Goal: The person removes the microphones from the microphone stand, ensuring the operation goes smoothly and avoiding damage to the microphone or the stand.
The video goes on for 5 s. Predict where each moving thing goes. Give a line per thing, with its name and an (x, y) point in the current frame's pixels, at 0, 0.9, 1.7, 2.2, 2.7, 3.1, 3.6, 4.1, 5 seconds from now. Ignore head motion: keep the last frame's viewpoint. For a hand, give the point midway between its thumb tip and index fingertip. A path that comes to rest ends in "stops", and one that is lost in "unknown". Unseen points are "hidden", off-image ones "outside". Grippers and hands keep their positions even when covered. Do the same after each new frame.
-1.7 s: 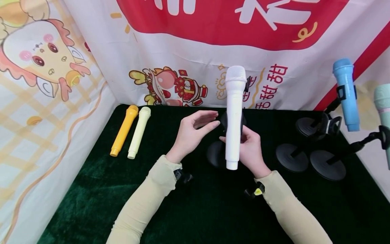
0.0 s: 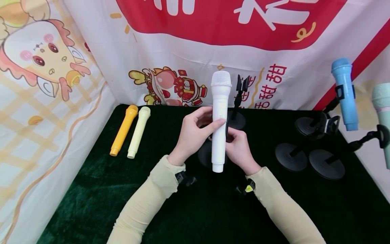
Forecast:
white microphone: (220, 121) (221, 119) (224, 113) (224, 108) (225, 102) (225, 99) (224, 102) stops
left hand: (218, 114) (220, 111) (222, 104) (222, 99) (222, 94) (223, 91) (221, 96) (220, 104) (219, 112)

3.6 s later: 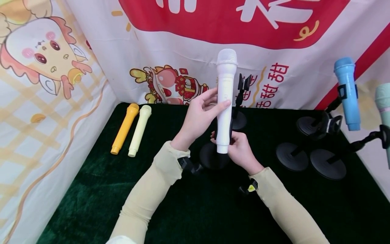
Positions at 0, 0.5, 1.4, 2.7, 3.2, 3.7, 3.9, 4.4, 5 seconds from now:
white microphone: (225, 100) (225, 101) (225, 101) (227, 97) (227, 93) (228, 86) (228, 81) (229, 77) (230, 74)
left hand: (223, 94) (222, 103) (220, 111) (222, 106) (222, 102) (223, 94) (224, 91) (225, 87) (226, 84)

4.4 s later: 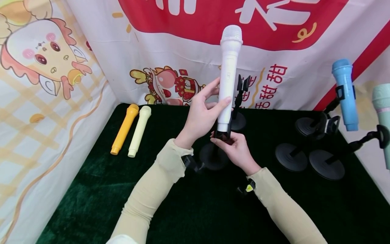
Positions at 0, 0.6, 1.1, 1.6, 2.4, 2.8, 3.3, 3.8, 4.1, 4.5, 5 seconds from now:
white microphone: (228, 78) (229, 75) (229, 72) (215, 57) (192, 76) (183, 84) (177, 95) (172, 108) (168, 113) (165, 122) (158, 130)
left hand: (224, 88) (225, 84) (225, 82) (212, 70) (189, 81) (181, 90) (174, 100) (170, 111) (166, 116) (162, 124) (155, 132)

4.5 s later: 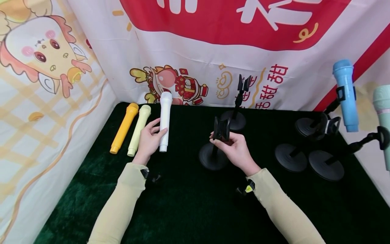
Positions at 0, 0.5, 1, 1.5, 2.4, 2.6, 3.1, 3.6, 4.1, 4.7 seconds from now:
white microphone: (165, 121) (158, 130) (155, 132) (153, 130) stops
left hand: (162, 123) (155, 131) (151, 132) (147, 131) (155, 120) (167, 117) (198, 122) (220, 124) stops

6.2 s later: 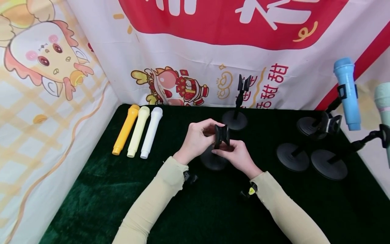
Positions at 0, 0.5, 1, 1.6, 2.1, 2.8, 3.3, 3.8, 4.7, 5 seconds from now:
black microphone stand: (218, 146) (218, 145) (235, 139) (262, 125) (272, 110) (274, 105) stops
right hand: (211, 146) (211, 147) (227, 141) (253, 126) (264, 111) (266, 107) (271, 102) (281, 100) (306, 112) (338, 119)

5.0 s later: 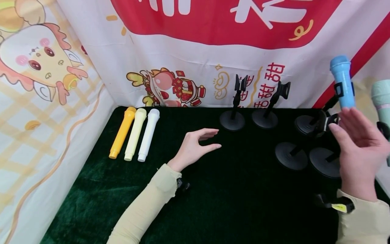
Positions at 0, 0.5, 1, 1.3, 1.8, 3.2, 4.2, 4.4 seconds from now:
mint green microphone: (385, 117) (385, 117) (385, 117) (385, 117) (386, 119) (383, 129) (310, 119) (290, 120)
black microphone stand: (336, 156) (336, 156) (336, 156) (336, 156) (346, 152) (336, 160) (278, 148) (265, 149)
right hand: (336, 118) (334, 136) (347, 148) (357, 146) (351, 139) (334, 140) (281, 135) (265, 134)

